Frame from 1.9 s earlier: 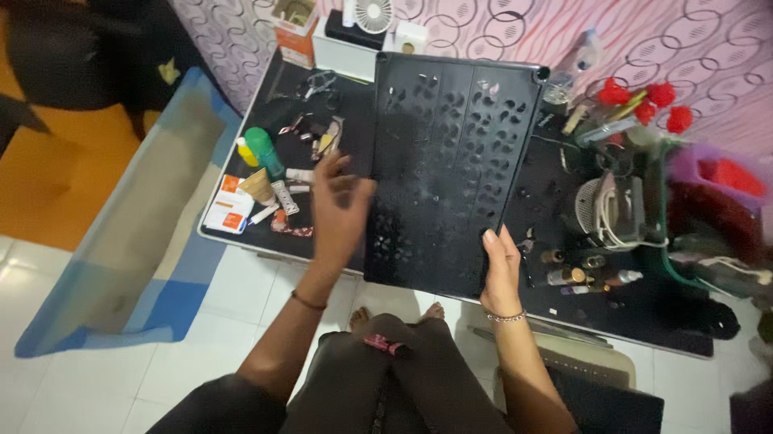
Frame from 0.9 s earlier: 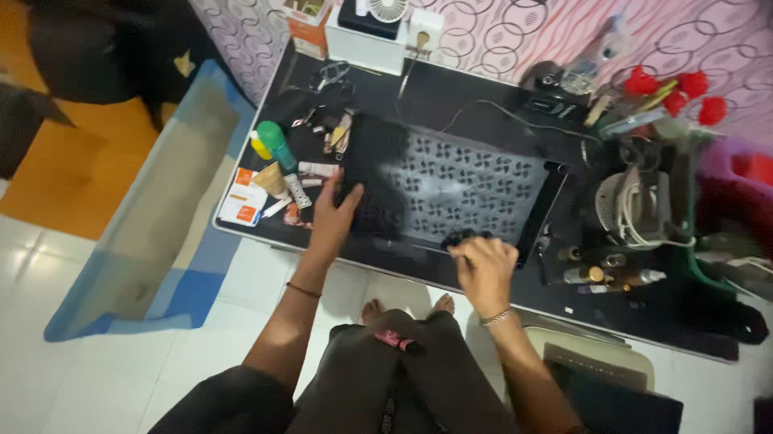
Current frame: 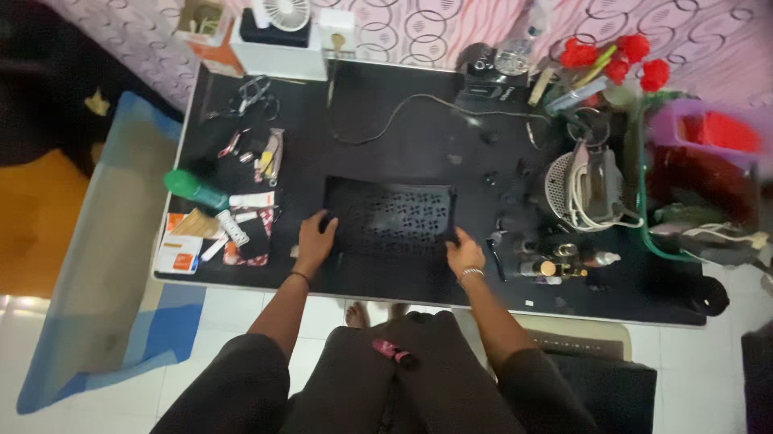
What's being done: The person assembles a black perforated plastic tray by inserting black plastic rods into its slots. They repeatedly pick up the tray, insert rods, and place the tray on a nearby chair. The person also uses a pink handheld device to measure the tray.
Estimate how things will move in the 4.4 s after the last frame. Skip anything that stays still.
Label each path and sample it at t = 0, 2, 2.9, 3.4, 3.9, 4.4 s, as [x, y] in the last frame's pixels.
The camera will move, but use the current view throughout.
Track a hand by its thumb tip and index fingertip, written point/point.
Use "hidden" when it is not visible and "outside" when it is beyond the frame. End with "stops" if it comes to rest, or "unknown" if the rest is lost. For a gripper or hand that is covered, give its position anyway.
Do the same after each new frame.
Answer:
black plastic rod: hidden hidden [517, 314] [414, 270] [328, 221] [308, 227]
left hand: [336, 217]/[318, 203] [416, 355]/[414, 345] [466, 309]/[464, 290] [337, 273]/[338, 263] [313, 241]/[316, 236] [321, 247]/[314, 230]
right hand: [447, 240]/[456, 223] [580, 401]/[588, 395] [499, 310]/[504, 298] [436, 270]/[455, 260] [337, 221]/[344, 212] [314, 228]/[320, 216]

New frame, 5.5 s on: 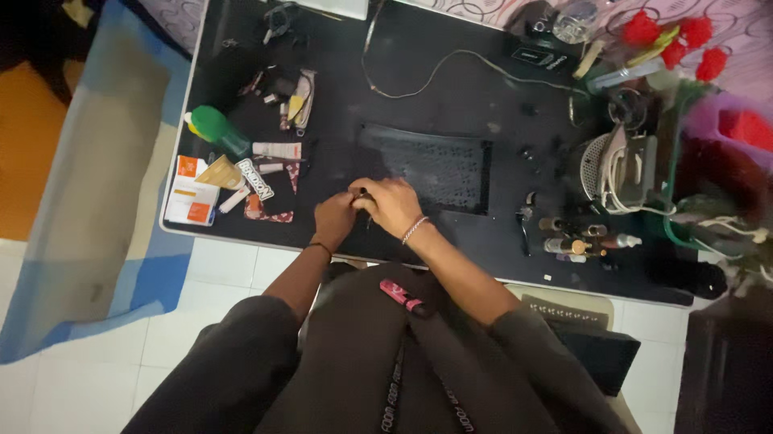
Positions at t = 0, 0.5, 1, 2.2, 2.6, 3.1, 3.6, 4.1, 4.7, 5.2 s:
black plastic rod: hidden hidden hidden [668, 400] [624, 296] [549, 246] [535, 243] [518, 251] stops
left hand: [359, 202]/[359, 192] [409, 253]/[401, 245] [517, 297]/[509, 289] [496, 295]/[489, 284] [452, 246]/[459, 223] [405, 225]/[416, 222] [436, 236]/[434, 233] stops
right hand: [355, 203]/[356, 183] [477, 262]/[474, 254] [565, 372]/[565, 370] [604, 356]/[615, 362] [570, 284]/[579, 281] [499, 243]/[509, 238] [495, 244]/[504, 240] [490, 250]/[495, 246] [483, 246]/[491, 244] [487, 240]/[491, 239]

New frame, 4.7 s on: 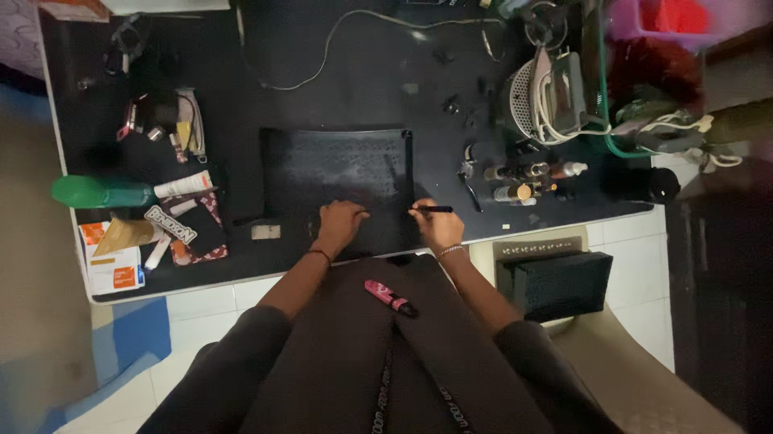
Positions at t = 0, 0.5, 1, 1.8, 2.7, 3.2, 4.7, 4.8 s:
black plastic rod: [432, 209] [427, 205] [422, 199] hidden [416, 188] stops
black plastic rod: hidden hidden hidden hidden hidden hidden [496, 179] [506, 154]
black plastic rod: hidden hidden hidden hidden hidden hidden [299, 188] [271, 183]
left hand: [366, 215]/[364, 212] [366, 211]/[362, 209] [367, 214]/[366, 208] [450, 259]/[448, 244] [454, 276]/[449, 263] [440, 289]/[435, 279] [313, 227]/[319, 217] [287, 222]/[296, 213]
right hand: [410, 211]/[417, 206] [410, 205]/[415, 201] [416, 212]/[424, 191] [578, 302]/[582, 301] [554, 278]/[565, 289] [558, 269]/[571, 289] [470, 194]/[479, 175] [482, 158]/[488, 147]

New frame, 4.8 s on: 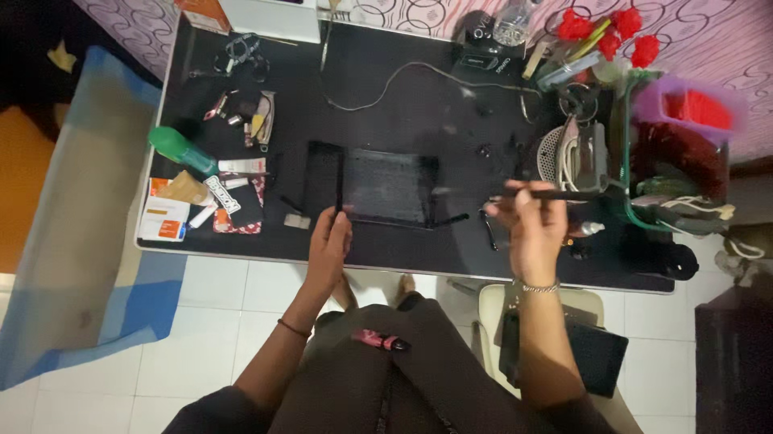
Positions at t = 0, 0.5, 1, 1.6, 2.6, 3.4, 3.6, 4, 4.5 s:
black plastic rod: [541, 197] [508, 167] [479, 145] [465, 137] [461, 131] [454, 138] stops
black plastic rod: [339, 183] [346, 189] [371, 215] [367, 215] [365, 211] [339, 125] [311, 111] [302, 110] [294, 113]
left hand: [343, 218]/[350, 214] [362, 198]/[372, 201] [372, 221]/[370, 221] [369, 222]/[368, 218] [366, 221]/[361, 216] [325, 171]/[289, 140] [288, 189]/[264, 161] [287, 191]/[293, 189] [294, 190]/[300, 194]
right hand: [519, 198]/[526, 191] [505, 165]/[518, 160] [476, 144]/[488, 138] [456, 138]/[469, 132] [451, 138]/[462, 135] [355, 111]/[358, 91] [318, 96]/[323, 82] [304, 99]/[310, 87] [284, 108]/[292, 102]

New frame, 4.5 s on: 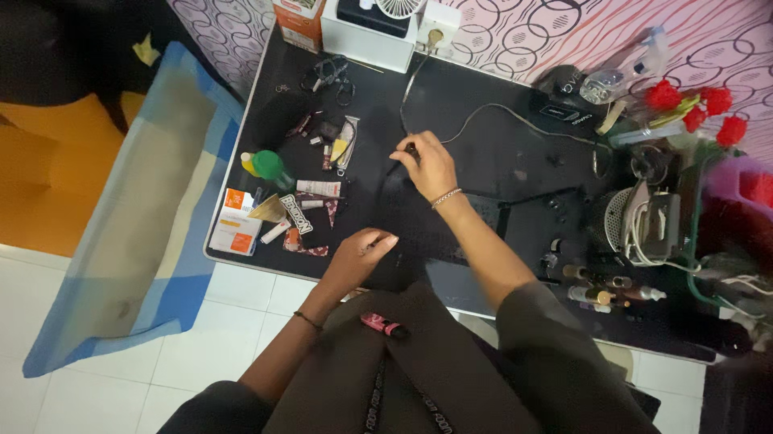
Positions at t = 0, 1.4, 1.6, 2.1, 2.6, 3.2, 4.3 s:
black plastic rod: [401, 160] [391, 162] [391, 162] [387, 167] [392, 126] hidden [456, 204]
black perforated plastic tray: [671, 427] [671, 427] [671, 427] [671, 427] [671, 427] [671, 427] [652, 433]
left hand: [393, 241]/[391, 241] [390, 240]/[388, 240] [389, 243]/[388, 243] [389, 244]/[387, 243] [390, 239]/[388, 238] [378, 249]/[377, 240] [479, 371]/[470, 357]
right hand: [393, 154]/[402, 149] [392, 152]/[395, 153] [400, 156]/[402, 153] [394, 161]/[396, 153] [382, 125]/[389, 109] [529, 305]/[530, 287] [562, 413]/[567, 416]

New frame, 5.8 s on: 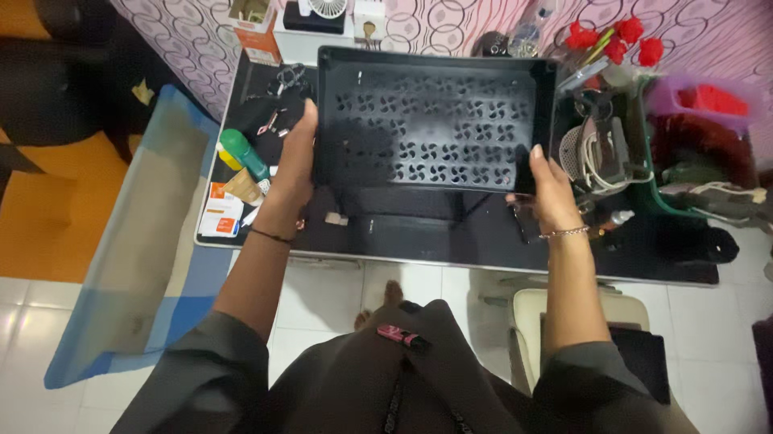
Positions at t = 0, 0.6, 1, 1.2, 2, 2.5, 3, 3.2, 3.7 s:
black perforated plastic tray: [435, 121] [429, 119] [425, 119] [424, 121] [427, 122] [433, 88] [444, 63] [438, 69] [426, 119]
left hand: [312, 113]/[334, 117] [334, 120]/[336, 120] [333, 127]/[330, 124] [334, 129]/[331, 127] [333, 137]/[331, 136] [322, 122]/[316, 102] [318, 52]/[321, 39] [319, 62]/[320, 51] [340, 128]/[334, 129]
right hand: [538, 151]/[530, 158] [502, 148]/[513, 158] [499, 155]/[501, 170] [500, 159]/[507, 178] [502, 162]/[504, 161] [520, 145]/[523, 135] [567, 84]/[576, 74] [554, 88]/[563, 83] [510, 148]/[515, 151]

